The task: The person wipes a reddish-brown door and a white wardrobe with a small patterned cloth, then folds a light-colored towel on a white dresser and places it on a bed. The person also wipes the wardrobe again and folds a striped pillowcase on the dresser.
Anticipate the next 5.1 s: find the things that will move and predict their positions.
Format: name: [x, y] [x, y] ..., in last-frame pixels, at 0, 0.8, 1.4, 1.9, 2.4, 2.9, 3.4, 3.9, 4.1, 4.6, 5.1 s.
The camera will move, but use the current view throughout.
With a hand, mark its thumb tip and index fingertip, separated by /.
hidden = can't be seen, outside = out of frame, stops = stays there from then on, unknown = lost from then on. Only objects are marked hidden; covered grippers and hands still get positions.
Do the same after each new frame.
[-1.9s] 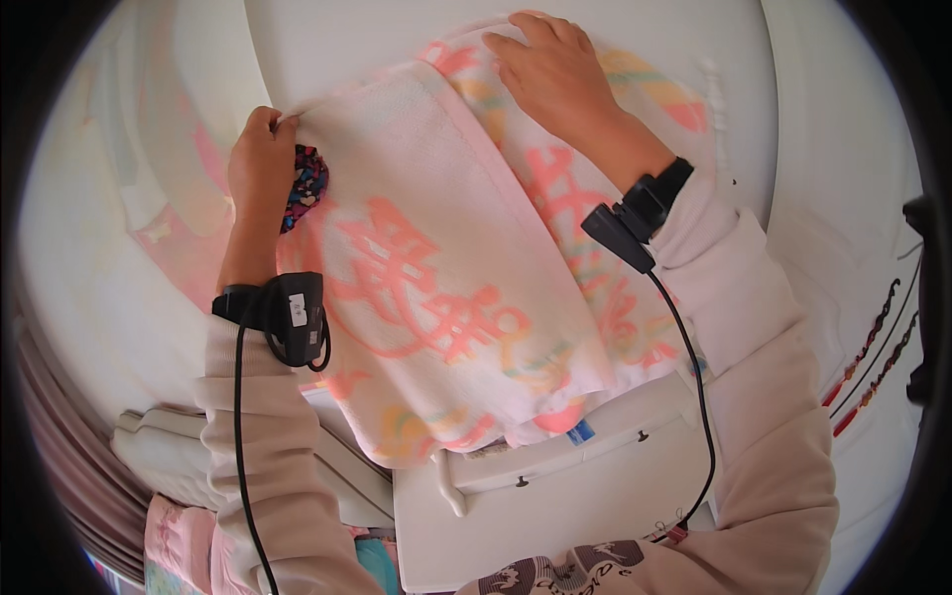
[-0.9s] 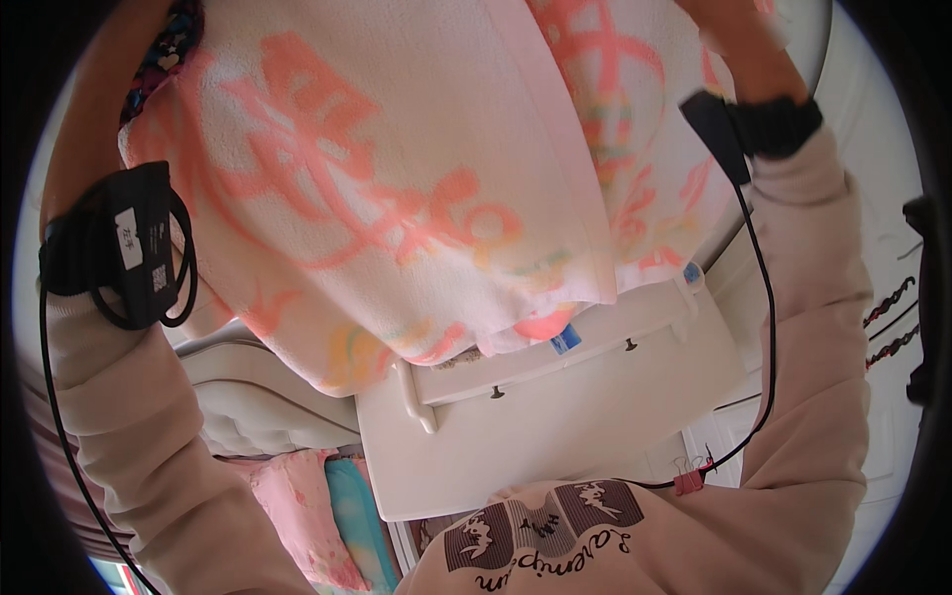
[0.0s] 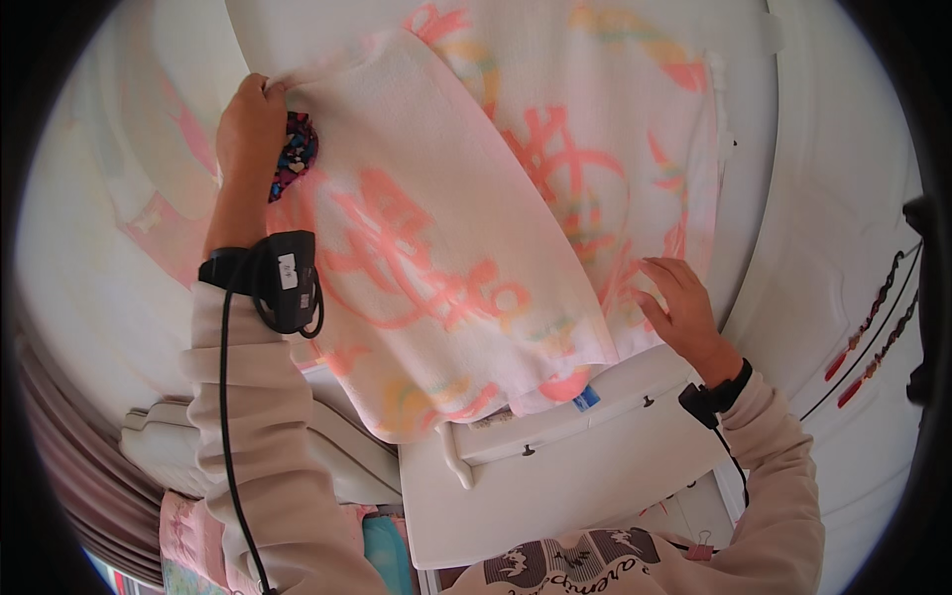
small dark cloth with colorful hearts: [295, 149] [252, 121] [186, 143] [185, 144] [161, 162] [221, 288] [460, 343] [505, 187] [454, 115] [442, 91] [431, 85]
pink and white patterned towel: [416, 245] [459, 258] [405, 126] [391, 127] [379, 144] [433, 340] [518, 448] stops
pink and white patterned towel: [595, 164] [595, 164] [595, 164] [595, 164] [595, 164] [595, 164] [580, 194] [576, 232] [568, 190] [517, 234] [516, 200]
left hand: [277, 84]/[263, 84] [228, 92]/[223, 90] [153, 114]/[167, 119] [156, 120]/[160, 126] [161, 154]/[150, 142] [202, 240]/[208, 245] [476, 294]/[450, 263] [475, 138]/[478, 132] [422, 61]/[428, 60] [409, 30]/[417, 27] [402, 21]/[407, 23]
right hand: [638, 298]/[643, 267] [718, 162]/[700, 165] outside outside outside [591, 196]/[592, 179] [527, 198]/[513, 188] [573, 207]/[572, 182] [645, 153]/[643, 145] [549, 192]/[543, 158] [589, 199]/[593, 196]

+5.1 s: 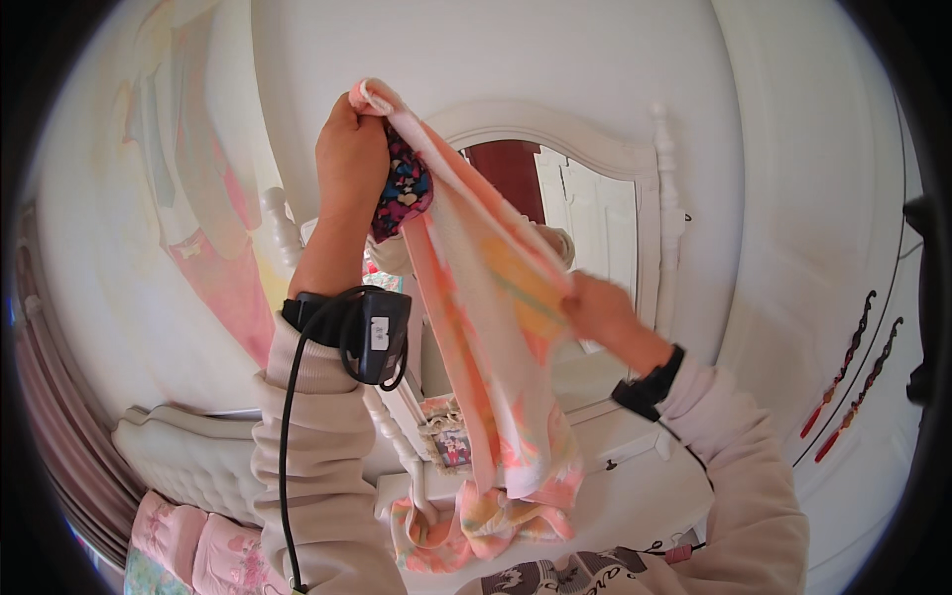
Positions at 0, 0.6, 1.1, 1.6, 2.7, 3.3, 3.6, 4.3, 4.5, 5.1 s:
small dark cloth with colorful hearts: [405, 183] [370, 177] [346, 157] [364, 140] [398, 167] [325, 124] [276, 268] [455, 465] [454, 467] [443, 468]
pink and white patterned towel: [491, 305] [536, 287] [521, 260] [523, 223] [540, 234] [532, 253] [560, 257] [504, 262] stops
left hand: [373, 106]/[381, 103] [341, 108]/[346, 108] [328, 105]/[334, 101] [332, 86]/[333, 86] [444, 97]/[424, 99] [373, 81]/[347, 85] [290, 188]/[277, 178] [454, 410]/[453, 412] [450, 416]/[448, 421] [443, 419]/[440, 427]
right hand: [569, 301]/[575, 293] [674, 120]/[681, 132] [635, 86]/[630, 82] [601, 74]/[631, 50] [598, 103]/[618, 125] [574, 90]/[584, 109] [633, 130]/[646, 117] [646, 335]/[670, 321] [645, 333]/[669, 323] [660, 328]/[671, 332]

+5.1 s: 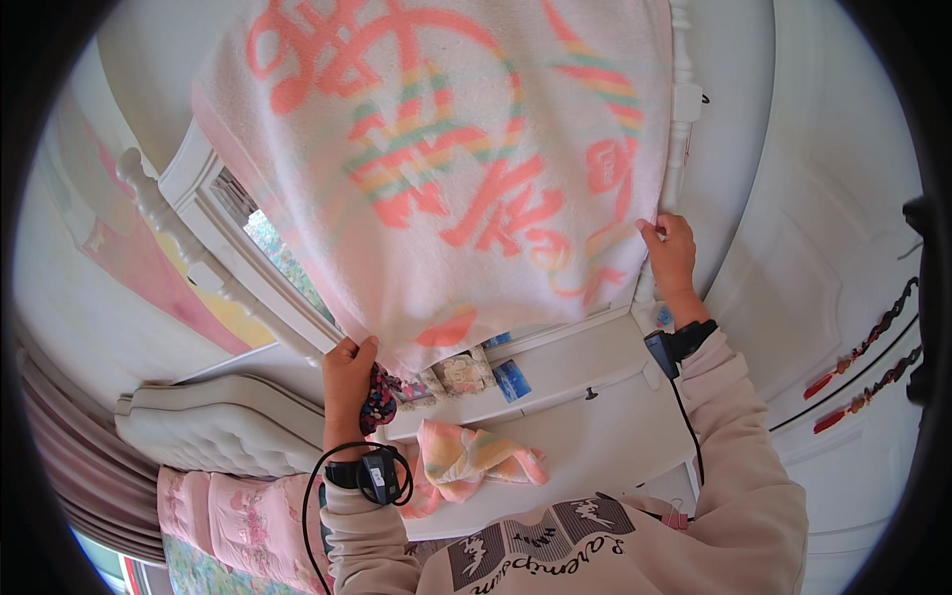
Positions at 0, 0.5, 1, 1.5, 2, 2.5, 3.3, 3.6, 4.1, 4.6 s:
small dark cloth with colorful hearts: [378, 397] [374, 399] [375, 398] [375, 398] [385, 394] [403, 442] [432, 505] [448, 511] [471, 519] [512, 415]
pink and white patterned towel: [439, 156] [441, 164] [439, 167] [443, 171] [459, 204] [485, 333] [533, 432] [534, 429] [532, 431] [516, 480]
left hand: [372, 339]/[374, 349] [369, 341]/[370, 349] [367, 341]/[365, 351] [368, 340]/[363, 352] [378, 338]/[374, 344] [407, 293]/[415, 302] [466, 487]/[466, 474] [479, 516]/[487, 506] [502, 501]/[503, 496] [542, 359]/[580, 374]
right hand: [639, 223]/[653, 229] [648, 228]/[661, 232] [645, 233]/[659, 238] [643, 242]/[657, 247] [639, 246]/[651, 248] [592, 290]/[618, 280] [543, 509]/[560, 499] [522, 520]/[542, 507] [565, 527]/[575, 535] [552, 476]/[611, 436]

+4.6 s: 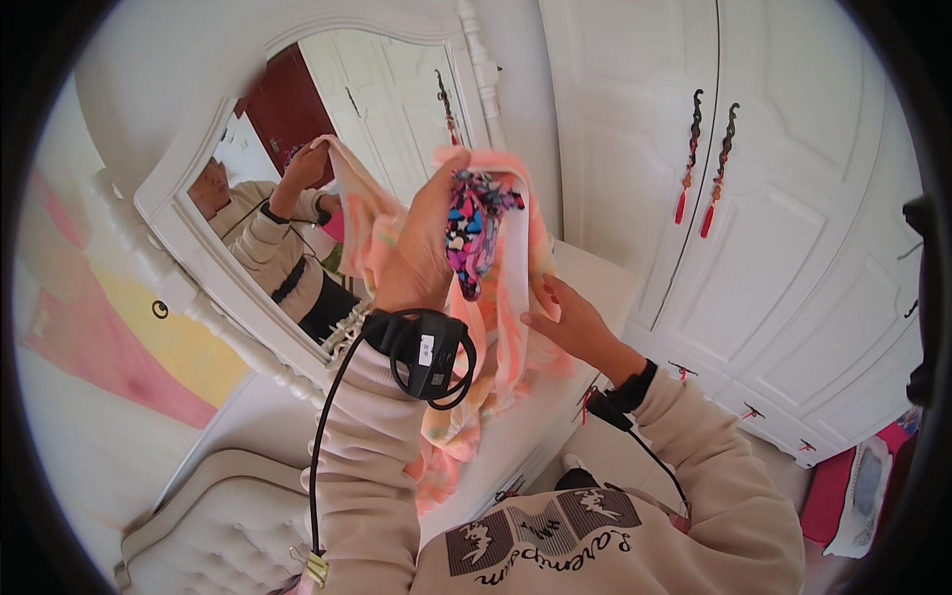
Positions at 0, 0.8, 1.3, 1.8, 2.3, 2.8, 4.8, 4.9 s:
small dark cloth with colorful hearts: [474, 226] [485, 161] [315, 140] [237, 72] [231, 75] [214, 107] [218, 114] [217, 114]
pink and white patterned towel: [506, 320] [507, 267] [451, 193] [395, 159] [359, 148] [362, 158] stops
left hand: [474, 170]/[498, 172] [452, 74]/[483, 87] [282, 42]/[309, 51] outside/[217, 0] [210, 13]/[196, 35] [233, 57]/[219, 68] [249, 42]/[215, 90] [249, 42]/[215, 90]
right hand: [528, 322]/[547, 280] [524, 292]/[536, 270] [600, 70]/[591, 75] outside outside [392, 8]/[394, 9] [391, 24]/[395, 33] [400, 31]/[404, 35]

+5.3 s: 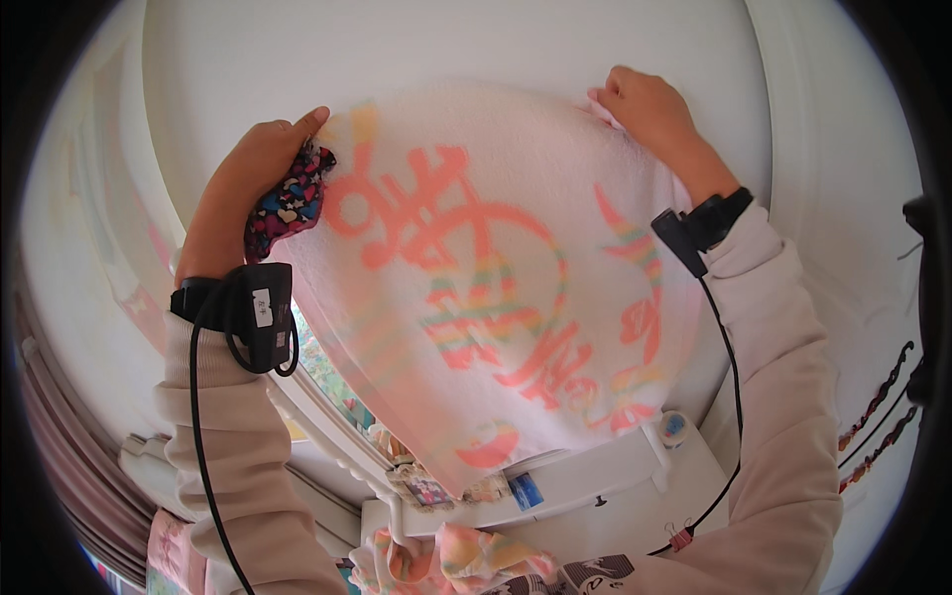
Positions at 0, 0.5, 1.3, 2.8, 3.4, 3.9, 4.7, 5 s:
small dark cloth with colorful hearts: [290, 201] [285, 198] [249, 326] [353, 532] [250, 502] [178, 387] [137, 304] [155, 287]
pink and white patterned towel: [449, 558] [449, 558] [449, 558] [400, 542] [330, 543] [342, 439] [249, 343] [258, 306]
pink and white patterned towel: [491, 287] [494, 298] [465, 288] [289, 211] stops
left hand: [324, 112]/[292, 154] [308, 109]/[286, 148] [231, 249]/[236, 263] [347, 482]/[370, 485] [205, 432]/[273, 464] [126, 308]/[173, 286] [103, 242]/[106, 234] [123, 224]/[129, 222]
right hand: [592, 94]/[616, 105] [550, 117]/[571, 131] [579, 147]/[591, 108] [389, 498]/[401, 473] [337, 429]/[368, 374] [514, 390]/[537, 381] [211, 144]/[253, 55] [191, 141]/[219, 54]

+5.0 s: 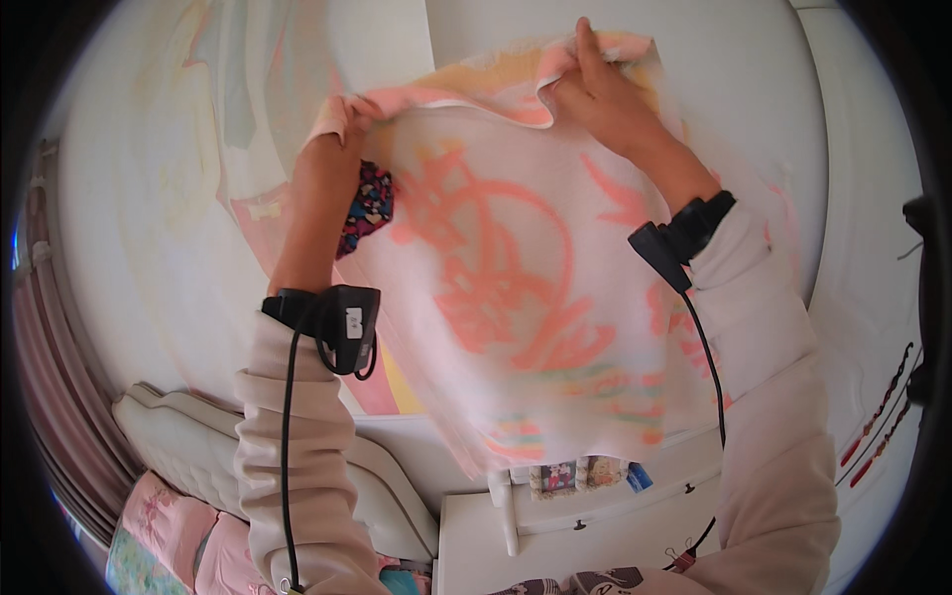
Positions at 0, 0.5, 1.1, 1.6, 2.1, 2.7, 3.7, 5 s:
small dark cloth with colorful hearts: [367, 207] [397, 278] [382, 221] [368, 225] [381, 265] [316, 314] outside hidden
pink and white patterned towel: [513, 268] [542, 298] [529, 299] [525, 306] [531, 312] [526, 308] [513, 312] [513, 312]
left hand: [360, 113]/[362, 117] [427, 203]/[421, 202] [387, 161]/[380, 160] [389, 152]/[391, 160] [417, 173]/[433, 202] [298, 227]/[324, 242] [621, 588]/outside unknown
right hand: [553, 83]/[577, 32] [531, 138]/[548, 136] [545, 114]/[567, 122] [527, 152]/[575, 164] [498, 155]/[537, 172] [642, 146]/[645, 129] outside unknown

